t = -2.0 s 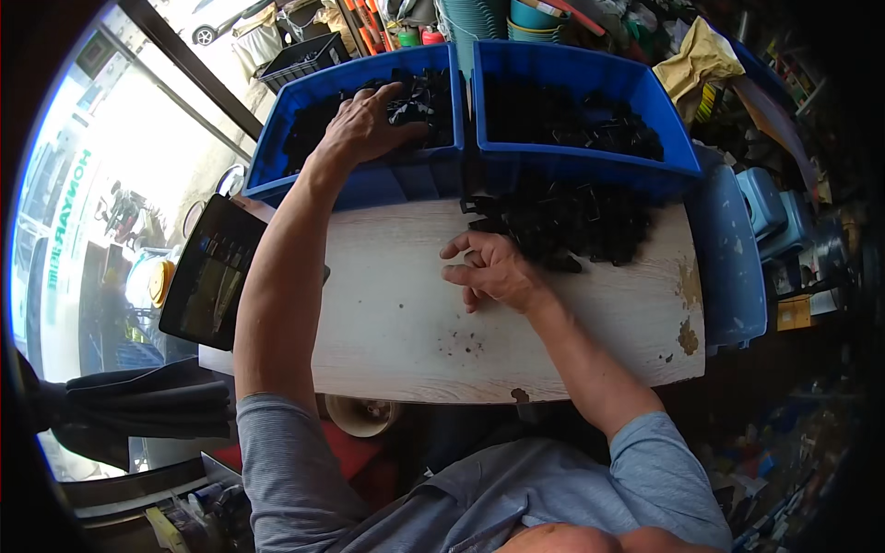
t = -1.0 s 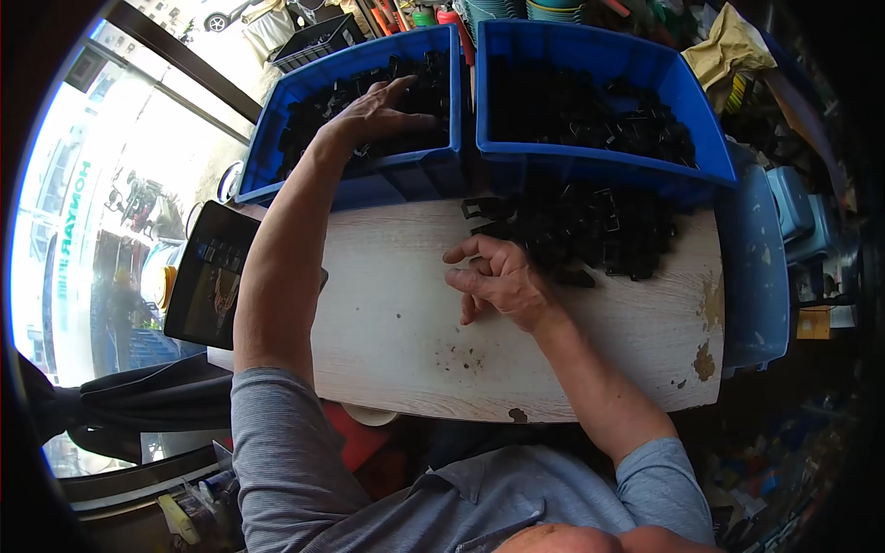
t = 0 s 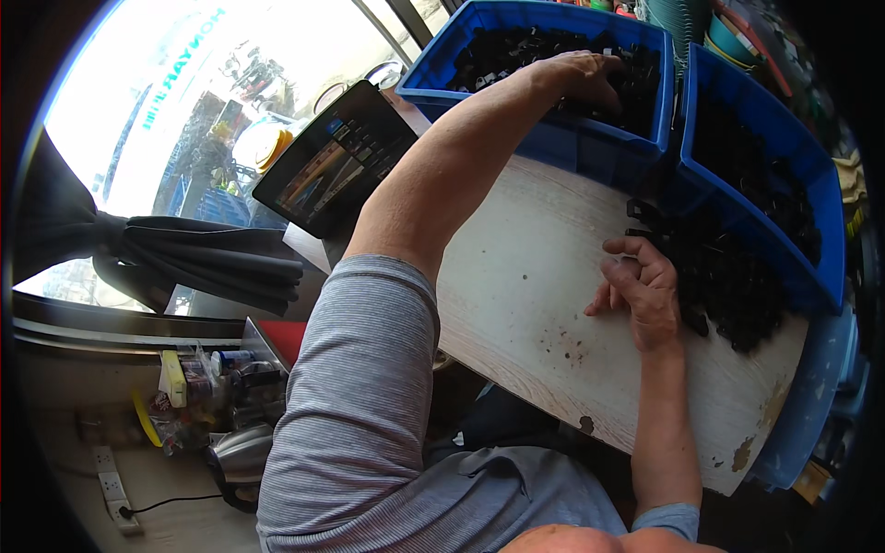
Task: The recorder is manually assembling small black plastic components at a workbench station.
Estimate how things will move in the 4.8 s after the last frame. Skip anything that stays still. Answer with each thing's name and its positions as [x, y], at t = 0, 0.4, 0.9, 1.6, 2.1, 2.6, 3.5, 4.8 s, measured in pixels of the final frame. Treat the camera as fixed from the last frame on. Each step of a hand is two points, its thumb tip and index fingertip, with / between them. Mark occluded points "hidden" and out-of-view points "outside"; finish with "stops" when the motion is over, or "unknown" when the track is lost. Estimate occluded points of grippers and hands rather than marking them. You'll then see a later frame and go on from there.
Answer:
handful of black plastic parts: hidden hidden hidden hidden [605, 62] [585, 15] [532, 174] [537, 192]
left hand: [617, 112]/[622, 67] [606, 102]/[618, 68] [606, 95]/[615, 69] [603, 105]/[614, 77] [609, 84]/[613, 59] [602, 26]/[593, 13] [552, 177]/[546, 151] [678, 141]/[688, 127]
right hand: [606, 262]/[603, 249] [605, 262]/[603, 249] [603, 259]/[600, 244] [605, 261]/[602, 246] [606, 267]/[603, 251] [629, 263]/[623, 249] [627, 262]/[623, 249] [641, 269]/[639, 264]

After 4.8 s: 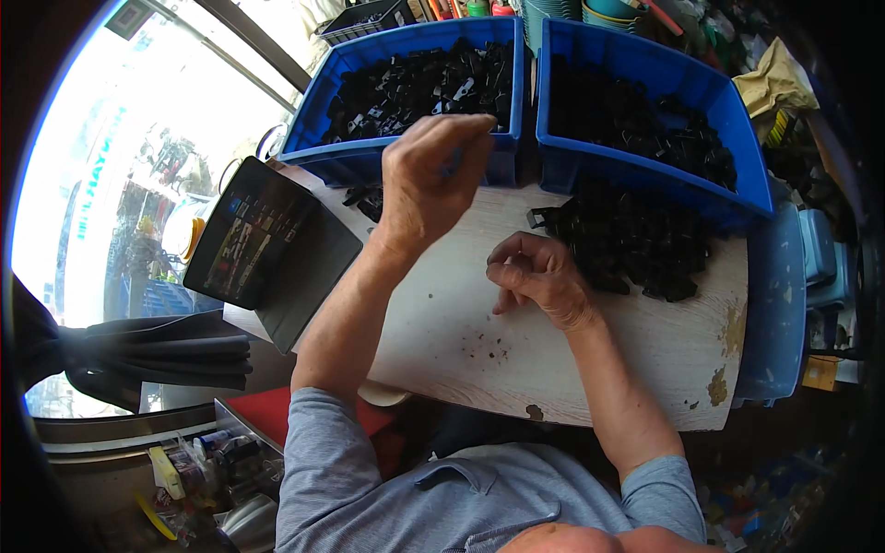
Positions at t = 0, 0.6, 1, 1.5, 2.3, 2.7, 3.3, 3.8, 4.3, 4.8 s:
handful of black plastic parts: hidden hidden hidden hidden [450, 63] [345, 68] [404, 208] hidden hidden hidden
left hand: [487, 143]/[492, 124] [482, 126]/[477, 75] [472, 128]/[473, 87] [472, 125]/[466, 90] [467, 73]/[452, 60] [370, 57]/[352, 44] [413, 199]/[401, 182] [420, 148]/[400, 121] [512, 82]/[502, 40] [494, 90]/[484, 59]
right hand: [491, 276]/[493, 270] [482, 272]/[485, 265] [468, 288]/[470, 280] [462, 291]/[465, 280] [482, 281]/[484, 275] [485, 280]/[486, 273] [479, 277]/[480, 271] [491, 273]/[489, 267] [495, 262]/[496, 258] [485, 265]/[487, 260]

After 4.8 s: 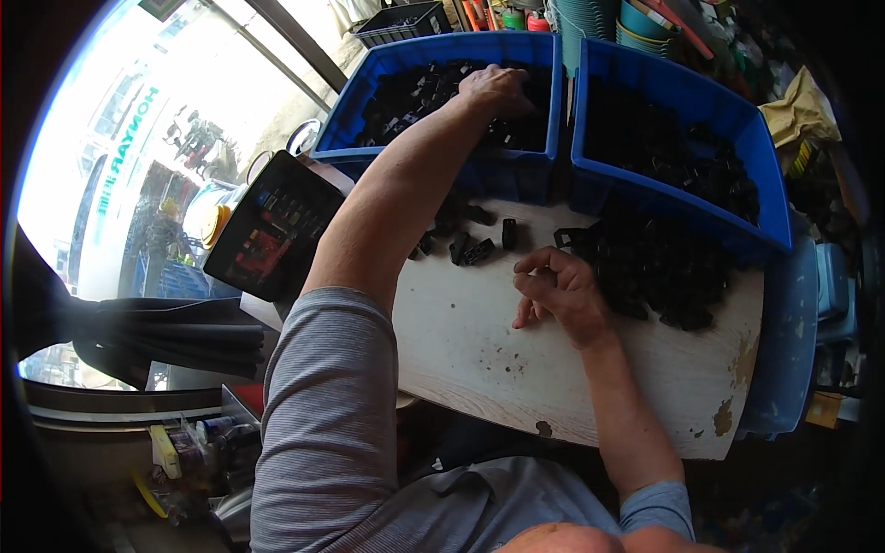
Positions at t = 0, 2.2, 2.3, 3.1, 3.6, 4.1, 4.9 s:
handful of black plastic parts: hidden hidden hidden hidden hidden [413, 115] [386, 69]
left hand: [532, 109]/[524, 77] [461, 210]/[456, 196] [462, 212]/[457, 197] [438, 137]/[408, 105] [428, 147]/[428, 107] [417, 137]/[422, 104] [410, 79]/[390, 54]
right hand: [516, 281]/[518, 276] [514, 284]/[512, 278] [514, 285]/[512, 278] [514, 282]/[513, 279] [501, 291]/[500, 286] [499, 298]/[498, 291] [507, 296]/[505, 291]

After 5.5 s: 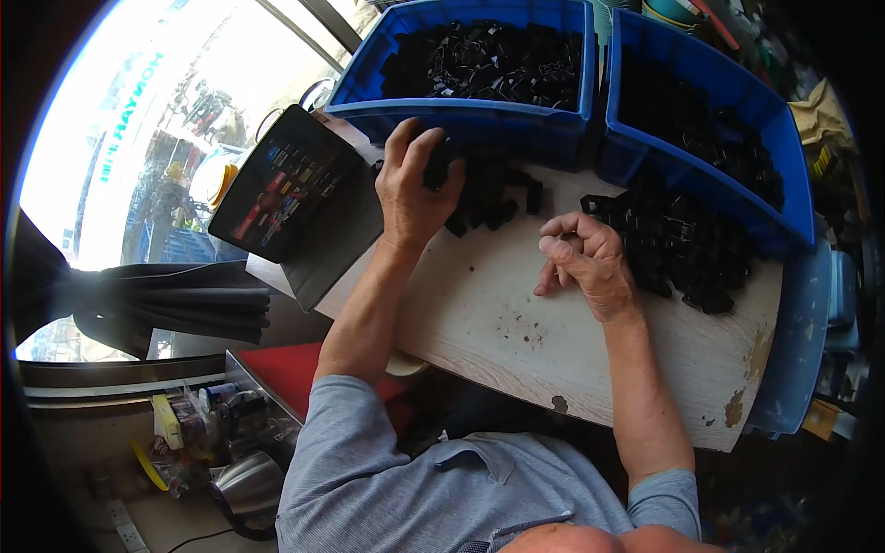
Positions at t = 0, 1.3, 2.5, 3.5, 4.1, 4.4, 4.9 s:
handful of black plastic parts: hidden hidden [474, 31] [452, 172] hidden hidden hidden
left hand: [458, 160]/[439, 128] [500, 78]/[480, 40] [490, 53]/[476, 26] [463, 169]/[455, 143] [483, 79]/[467, 44] [529, 95]/[525, 51] [511, 103]/[522, 63]

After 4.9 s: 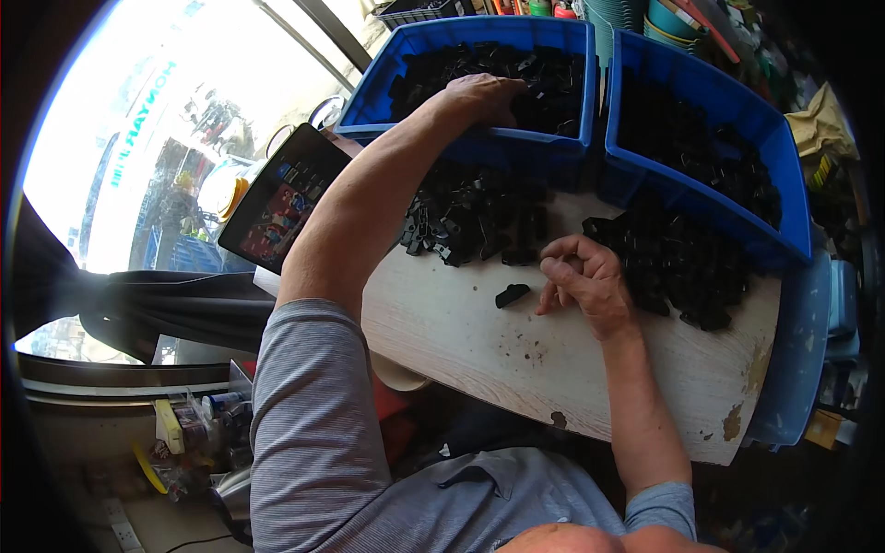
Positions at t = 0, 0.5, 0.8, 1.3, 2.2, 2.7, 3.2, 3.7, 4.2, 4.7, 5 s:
handful of black plastic parts: hidden hidden hidden [514, 106] [485, 59] [412, 135] [457, 186] hidden hidden hidden hidden
left hand: [511, 130]/[521, 89] [512, 130]/[528, 89] [509, 132]/[526, 94] [507, 136]/[526, 99] [505, 87]/[492, 47] [445, 145]/[408, 111] [475, 192]/[455, 153] [529, 120]/[515, 73] [561, 134]/[571, 88] [550, 130]/[563, 92] [546, 129]/[558, 91]
right hand: [544, 264]/[543, 260] [541, 272]/[539, 266] [538, 272]/[536, 266] [536, 271]/[534, 267] [542, 281]/[540, 275] [547, 271]/[545, 264] [547, 267]/[544, 261] [557, 267]/[553, 262] [547, 260]/[546, 255] [538, 267]/[535, 260] [536, 269]/[535, 262]

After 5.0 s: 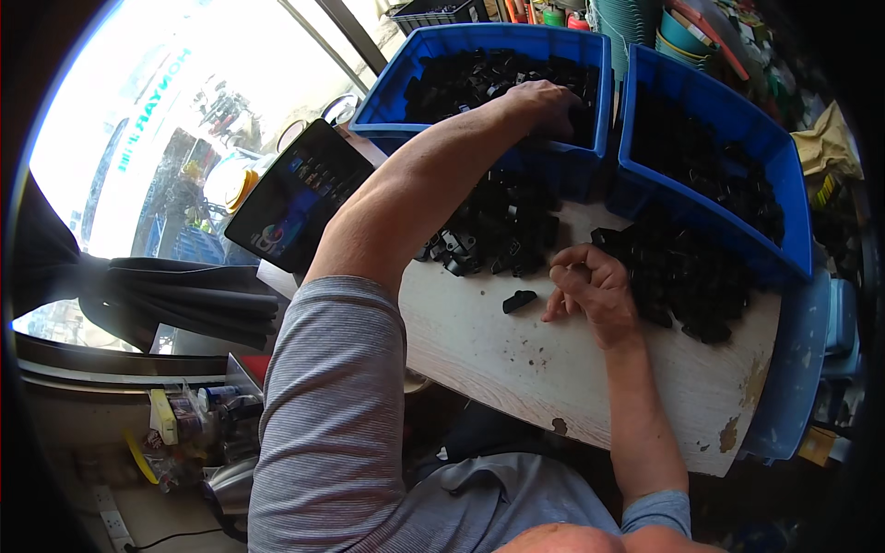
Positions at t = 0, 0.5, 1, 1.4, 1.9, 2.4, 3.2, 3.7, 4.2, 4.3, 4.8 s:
handful of black plastic parts: hidden [572, 98] [507, 50] [457, 175] hidden hidden hidden hidden hidden hidden hidden
handful of black plastic parts: hidden hidden hidden hidden hidden hidden hidden hidden [529, 79] [530, 74] [498, 40]
left hand: [564, 138]/[577, 102] [562, 119]/[572, 99] [537, 66]/[523, 41] [480, 169]/[463, 142] [496, 161]/[484, 144] [534, 95]/[504, 48] [528, 106]/[523, 65] [527, 100]/[530, 65] [531, 97]/[536, 66] [531, 93]/[536, 66] [520, 60]/[508, 32]
right hand: [553, 272]/[552, 266] [551, 275]/[550, 267] [565, 268]/[562, 262] [561, 266]/[557, 263] [564, 264]/[561, 260] [567, 263]/[564, 260] [563, 253]/[561, 252] [569, 252]/[566, 251] stops

